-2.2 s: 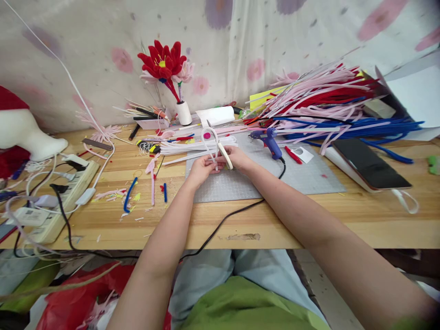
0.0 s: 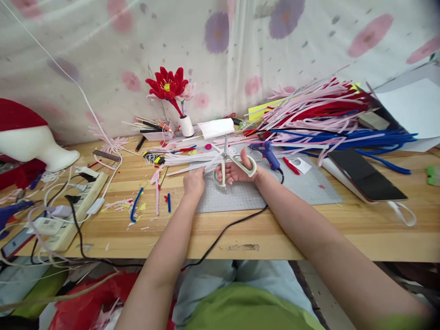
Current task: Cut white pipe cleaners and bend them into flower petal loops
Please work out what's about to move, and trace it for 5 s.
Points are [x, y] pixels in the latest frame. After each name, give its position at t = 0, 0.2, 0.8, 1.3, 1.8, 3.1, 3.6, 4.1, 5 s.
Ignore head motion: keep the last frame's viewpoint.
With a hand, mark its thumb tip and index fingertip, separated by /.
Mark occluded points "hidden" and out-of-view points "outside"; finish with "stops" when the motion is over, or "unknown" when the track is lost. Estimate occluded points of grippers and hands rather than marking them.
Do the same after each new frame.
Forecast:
white-handled scissors: [228, 159] [230, 157] [233, 154] [231, 156] [242, 151] [229, 145] [236, 147] [227, 152] [224, 153]
white pipe cleaner: [214, 161] [216, 161] [214, 162] [205, 165] [210, 170] hidden hidden hidden hidden
white pipe cleaner: hidden hidden hidden hidden hidden [217, 148] [216, 143] [214, 156] [212, 158]
left hand: [201, 173]/[204, 171] [202, 173]/[206, 171] [201, 171]/[204, 167] [185, 168]/[189, 164] [199, 184]/[200, 178] [209, 155]/[208, 149] [210, 158]/[216, 159] [219, 169]/[222, 167] [220, 173]/[223, 168]
right hand: [237, 149]/[220, 173] [238, 147]/[220, 170] [242, 140]/[228, 163] [235, 146]/[227, 164] [246, 145]/[233, 158] [227, 157]/[231, 151] [227, 156]/[227, 155] [216, 165]/[220, 162] [215, 169]/[223, 164]

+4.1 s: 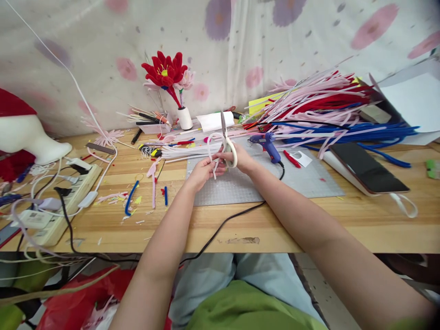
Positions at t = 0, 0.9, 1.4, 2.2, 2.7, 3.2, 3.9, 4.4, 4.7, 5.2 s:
white-handled scissors: [227, 142] [224, 144] [219, 148] [227, 145] [225, 157] [229, 152] [232, 148] [239, 143] stops
white pipe cleaner: [213, 147] [211, 149] [209, 151] [218, 158] [202, 146] [212, 154] [211, 153] [187, 145] [209, 164] [209, 164]
left hand: [218, 161]/[222, 159] [219, 165]/[222, 160] [220, 167]/[215, 154] [221, 168]/[215, 154] [196, 163]/[197, 152] [202, 165]/[206, 157] [198, 161]/[202, 158] [175, 157]/[179, 153] [194, 174]/[200, 169] [196, 157]/[196, 155]
right hand: [215, 156]/[219, 153] [214, 160]/[222, 155] [212, 166]/[219, 159] [213, 156]/[221, 152] [235, 143]/[222, 170] [238, 137]/[221, 163] [240, 133]/[227, 159] [241, 133]/[231, 153] [243, 138]/[235, 149] [233, 144]/[238, 151]

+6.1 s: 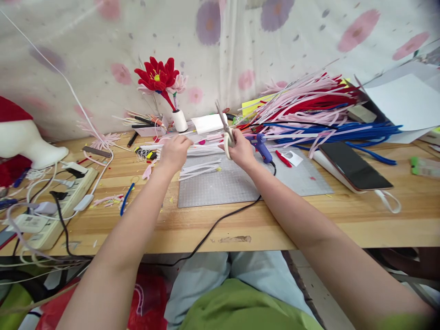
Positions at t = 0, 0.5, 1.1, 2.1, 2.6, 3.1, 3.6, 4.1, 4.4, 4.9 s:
white-handled scissors: [227, 131] [224, 136] [228, 138] [229, 140] [225, 143] [226, 141] [226, 141] [222, 142] [212, 148] [220, 145]
white pipe cleaner: [205, 138] [204, 140] [206, 141] [206, 165] [207, 161] [209, 157] [210, 154] [205, 141] [206, 147] [212, 143]
left hand: [188, 144]/[193, 145] [189, 146]/[194, 142] [194, 145]/[192, 139] [192, 161]/[198, 161] unknown
right hand: [221, 145]/[226, 137] [224, 147]/[227, 144] [227, 149]/[229, 146] [220, 151]/[222, 149] [217, 155]/[220, 154] [218, 153]/[221, 152] [218, 155]/[221, 151] [212, 157]/[217, 153] [206, 165]/[210, 159] [209, 157]/[214, 153]

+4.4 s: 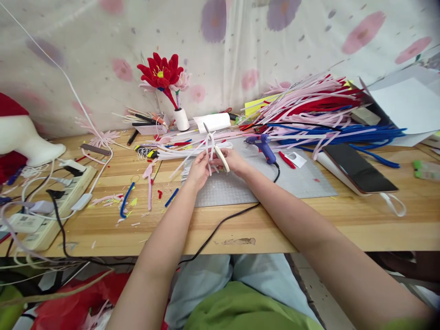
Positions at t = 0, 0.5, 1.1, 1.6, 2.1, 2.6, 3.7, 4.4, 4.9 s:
white-handled scissors: [216, 148] [224, 144] [224, 146] [217, 148] [221, 146] [227, 151] [224, 147] [229, 147] [226, 149]
white pipe cleaner: [210, 147] [216, 142] [213, 142] [206, 146] [211, 148] [194, 147] [205, 157] [206, 155] [192, 144]
left hand: [211, 153]/[214, 149] [219, 160]/[220, 159] [218, 165]/[219, 165] [219, 168]/[220, 170] [218, 167]/[217, 168] [187, 165]/[190, 165] [193, 166]/[194, 168] [193, 165]/[193, 166] [175, 155]/[175, 157]
right hand: [209, 164]/[213, 159] [213, 156]/[218, 153] [214, 157]/[218, 155] [210, 163]/[213, 159] [211, 159]/[216, 156] [235, 139]/[224, 161] [233, 138]/[217, 160] [241, 133]/[224, 155] [229, 141]/[222, 160]

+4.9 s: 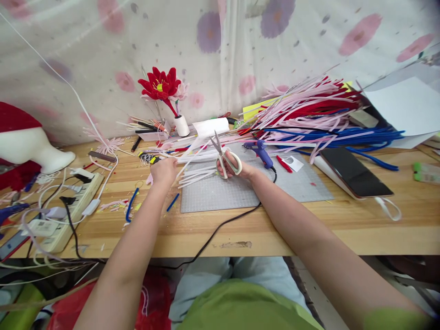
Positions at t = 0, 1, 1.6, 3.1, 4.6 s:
white-handled scissors: [223, 156] [234, 141] [217, 118] [219, 145] [224, 135]
white pipe cleaner: [191, 151] [201, 172] [201, 172] hidden hidden
white pipe cleaner: hidden [199, 144] [195, 135] [210, 153] [207, 159]
left hand: [175, 163]/[176, 164] [177, 159]/[177, 158] [184, 154]/[189, 156] [213, 173]/[218, 169] [206, 180]/[209, 178]
right hand: [226, 149]/[219, 166] [223, 152]/[229, 149] [209, 131]/[213, 130] [212, 145]/[212, 149] [211, 141]/[216, 139]

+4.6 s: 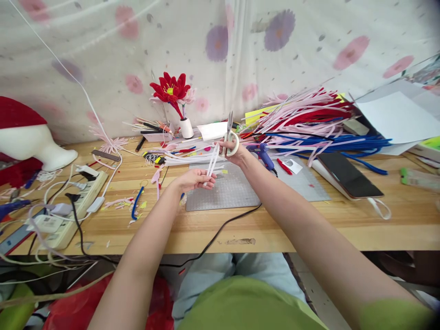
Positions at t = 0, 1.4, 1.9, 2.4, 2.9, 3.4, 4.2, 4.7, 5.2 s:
white-handled scissors: [230, 137] [219, 153] [226, 153] [236, 153] [235, 154] [235, 153] [237, 154] [218, 140] [230, 131]
white pipe cleaner: [213, 159] [205, 157] [202, 161] [210, 170] [209, 163] [209, 162] [208, 166] stops
white pipe cleaner: hidden hidden hidden hidden hidden hidden [210, 149] [213, 146] [201, 141]
left hand: [212, 179]/[214, 177] [194, 174]/[198, 173] [184, 170]/[189, 169] [204, 181]/[202, 166] [213, 172]/[208, 152] [214, 168]/[222, 158] [198, 150]/[201, 149] [206, 151]/[209, 150] [185, 152]/[189, 154]
right hand: [218, 142]/[222, 140] [225, 138]/[214, 161] [230, 138]/[223, 162] [232, 157]/[239, 161] [232, 159]/[238, 162] [234, 158]/[238, 161] [235, 159]/[239, 160] [225, 152]/[224, 143] [217, 143]/[223, 140]

